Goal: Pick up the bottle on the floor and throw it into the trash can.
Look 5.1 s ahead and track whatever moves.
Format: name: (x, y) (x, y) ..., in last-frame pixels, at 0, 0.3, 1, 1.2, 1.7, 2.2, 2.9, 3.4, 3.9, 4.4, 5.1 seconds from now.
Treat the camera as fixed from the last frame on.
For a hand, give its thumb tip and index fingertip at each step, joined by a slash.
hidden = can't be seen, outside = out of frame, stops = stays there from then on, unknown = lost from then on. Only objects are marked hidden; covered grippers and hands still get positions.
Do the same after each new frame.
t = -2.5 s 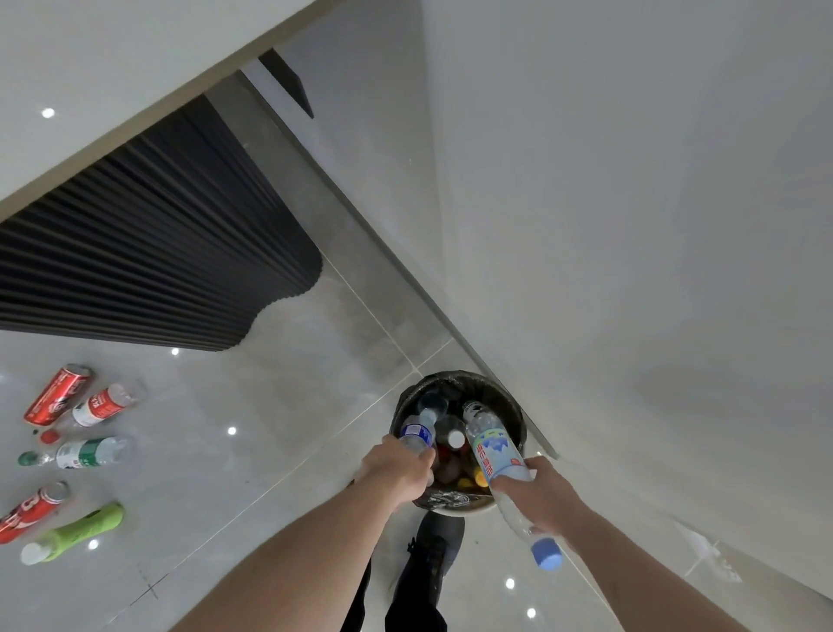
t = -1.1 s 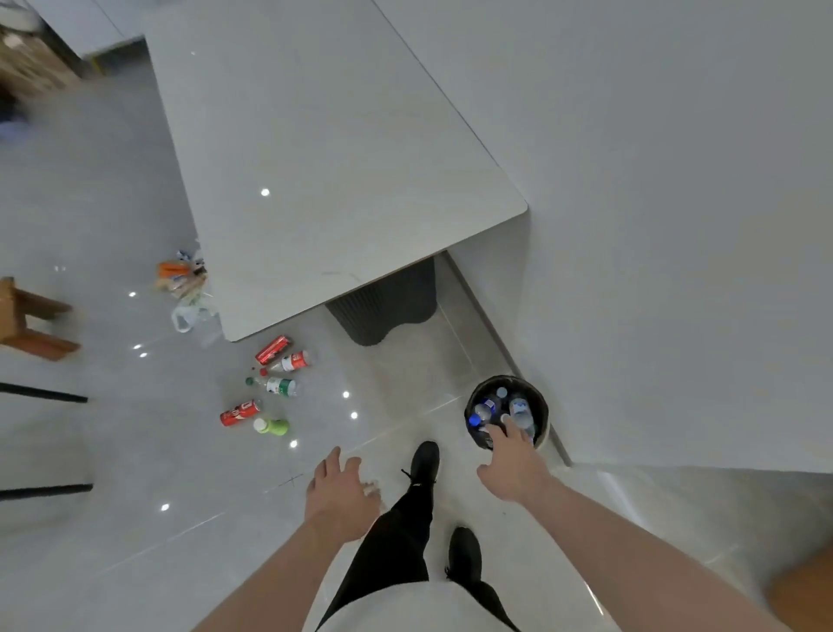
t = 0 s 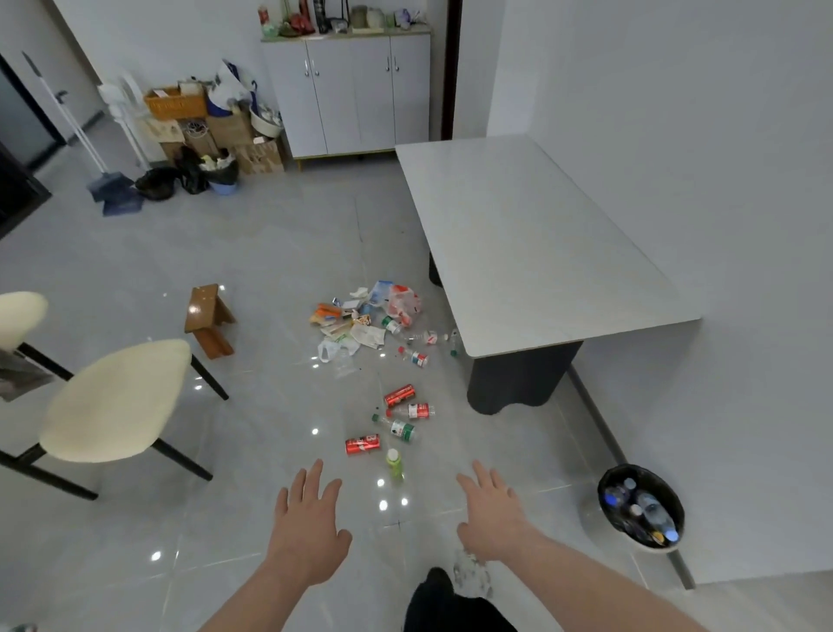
green-label water bottle: (393, 326) (393, 326) (393, 326) (393, 326) (393, 326) (393, 326) (393, 326) (381, 326) (337, 276) (297, 226) (272, 231)
red-label water bottle: (416, 357) (416, 357) (416, 357) (416, 357) (416, 357) (416, 357) (416, 357) (392, 364) (363, 303) (321, 262) (284, 291)
left hand: (348, 520)/(337, 470) (304, 451)/(301, 411) (222, 308)/(233, 285) (217, 287)/(232, 271) (258, 241)/(273, 231) (320, 251)/(336, 245) (382, 330)/(394, 321) (371, 325)/(378, 320) (328, 278)/(339, 271) (285, 231)/(302, 222) (257, 240)/(281, 224)
right hand: (467, 519)/(462, 468) (424, 466)/(429, 427) (305, 337)/(323, 318) (295, 327)/(316, 309) (316, 290)/(339, 283) (350, 284)/(373, 281) (399, 355)/(415, 347) (387, 355)/(393, 354) (360, 293)/(367, 295) (321, 248)/(327, 251) (281, 275)/(292, 275)

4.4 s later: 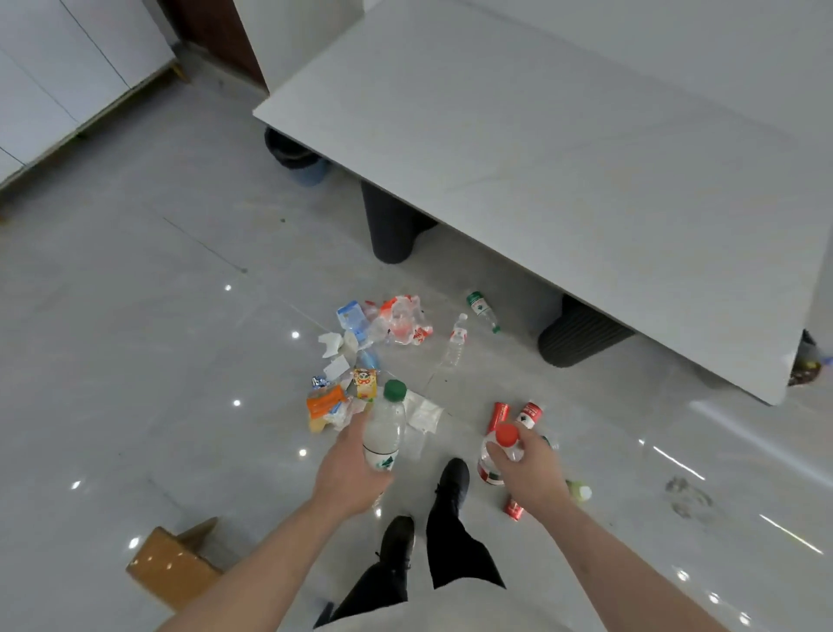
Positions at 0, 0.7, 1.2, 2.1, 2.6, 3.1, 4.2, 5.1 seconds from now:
green-label water bottle: (384, 434) (484, 548) outside outside outside outside (804, 339) (805, 346)
red-label water bottle: (498, 456) (641, 626) outside outside outside outside (820, 322) (809, 323)
left hand: (393, 470)/(380, 418) (502, 607)/(487, 521) outside outside outside outside outside/(822, 348) outside/(808, 349)
right hand: (491, 443)/(497, 436) (647, 627)/(652, 600) outside outside outside outside outside outside/(820, 317)

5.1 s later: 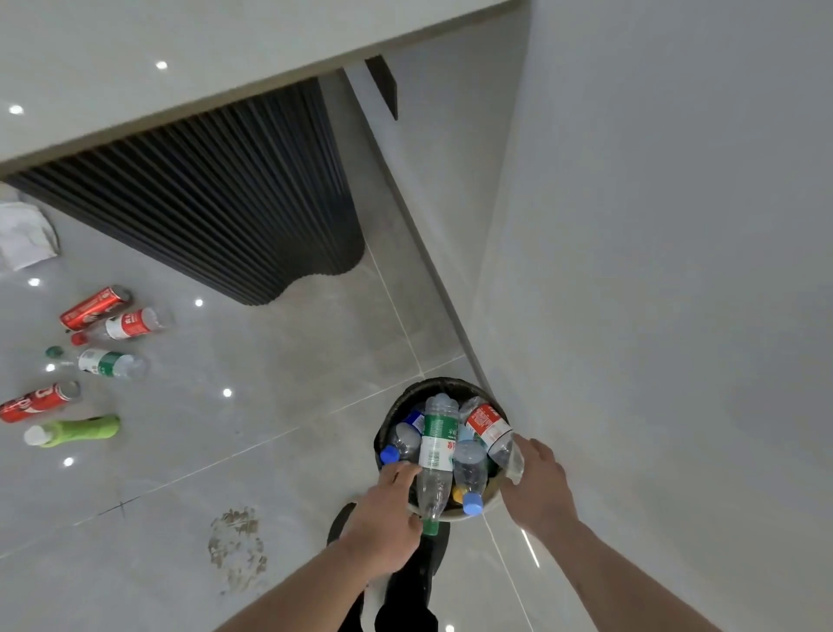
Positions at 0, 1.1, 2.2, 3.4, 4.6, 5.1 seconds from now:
clear bottle with white cap and orange-white label: (126, 181) (126, 181) (126, 181) (126, 181) (126, 181) (35, 174)
green-label water bottle: (195, 169) (195, 169) (195, 169) (195, 169) (195, 169) (121, 192)
left hand: (416, 515)/(418, 461) outside/(154, 564) unknown
right hand: (507, 477)/(516, 435) outside/(468, 504) outside outside (130, 196)/(158, 182) (85, 226)/(91, 218)

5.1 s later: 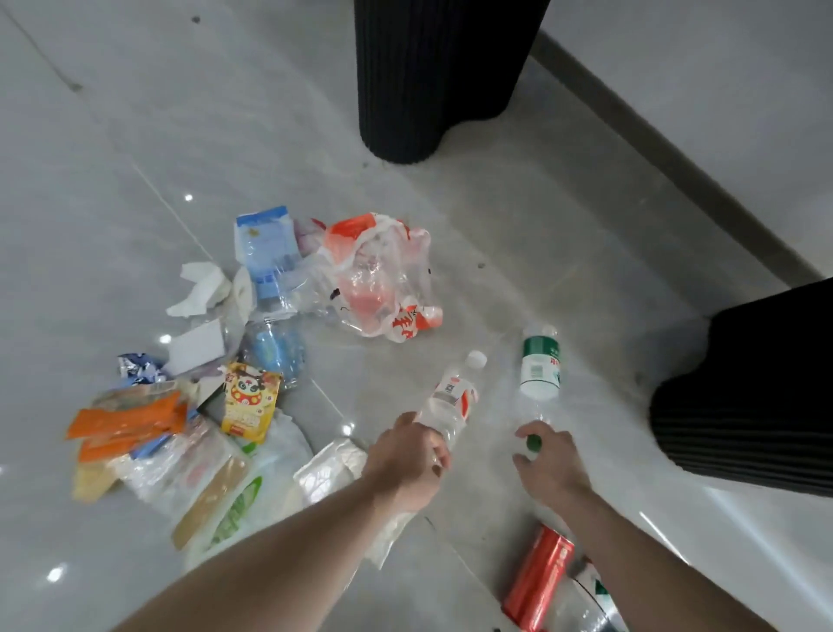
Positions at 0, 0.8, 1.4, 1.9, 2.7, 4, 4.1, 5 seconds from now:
clear bottle with white cap and orange-white label: (449, 404) hidden hidden hidden hidden outside outside outside
green-label water bottle: (539, 379) hidden hidden hidden hidden outside outside outside

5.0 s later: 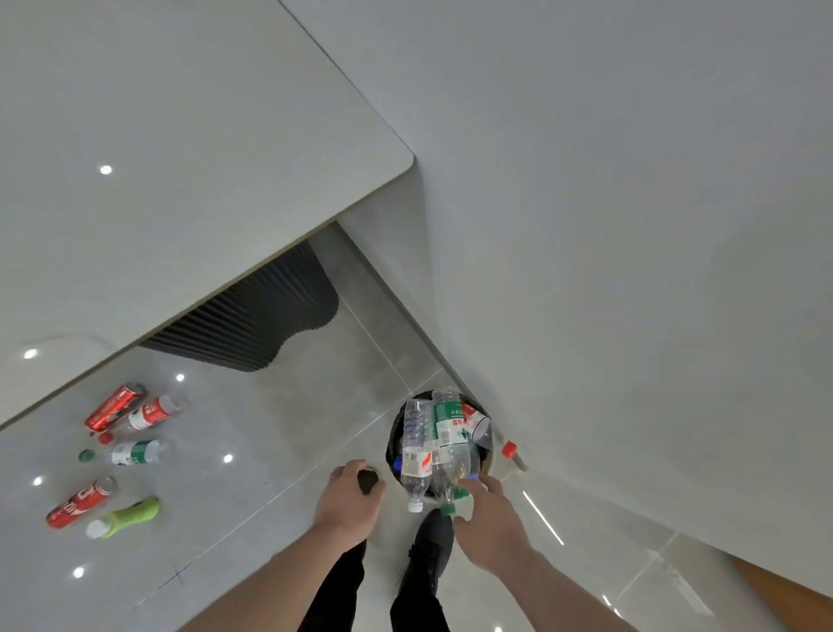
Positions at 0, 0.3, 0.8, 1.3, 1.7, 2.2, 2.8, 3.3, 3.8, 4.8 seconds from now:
red-label water bottle: (146, 416) (146, 416) (146, 416) (146, 416) (146, 416) (146, 416) (146, 416) (146, 416) (146, 416) (58, 431)
green-label water bottle: (129, 453) (129, 453) (129, 453) (129, 453) (129, 453) (129, 453) (129, 453) (129, 453) (129, 453) (39, 467)
lime green bottle with white cap: (126, 517) (126, 517) (126, 517) (126, 517) (126, 517) (126, 517) (126, 517) (126, 517) (126, 517) (58, 519)
left hand: (380, 481)/(368, 462) (349, 606)/(336, 557) outside outside outside outside outside outside/(8, 434) (70, 456)/(88, 437) (7, 467)/(11, 456)
right hand: (460, 520)/(457, 480) (480, 612)/(471, 537) outside outside outside outside outside outside/(36, 507) (72, 490)/(109, 488) (7, 544)/(58, 513)

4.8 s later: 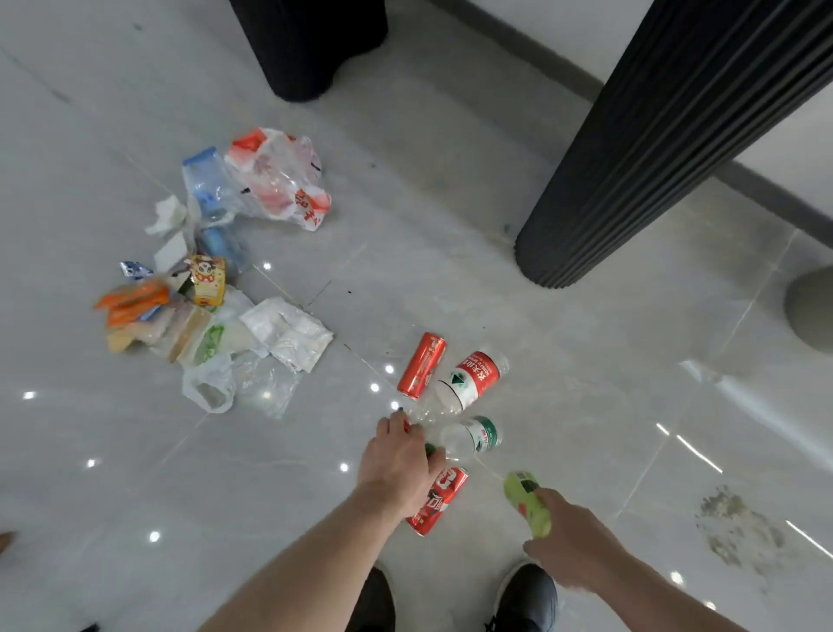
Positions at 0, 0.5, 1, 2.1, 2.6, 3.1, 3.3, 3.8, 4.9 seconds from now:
red-label water bottle: (465, 383) (577, 628) hidden outside outside outside outside outside outside
green-label water bottle: (466, 438) outside hidden hidden outside outside outside outside outside
lime green bottle with white cap: (528, 503) outside hidden hidden outside outside outside outside outside

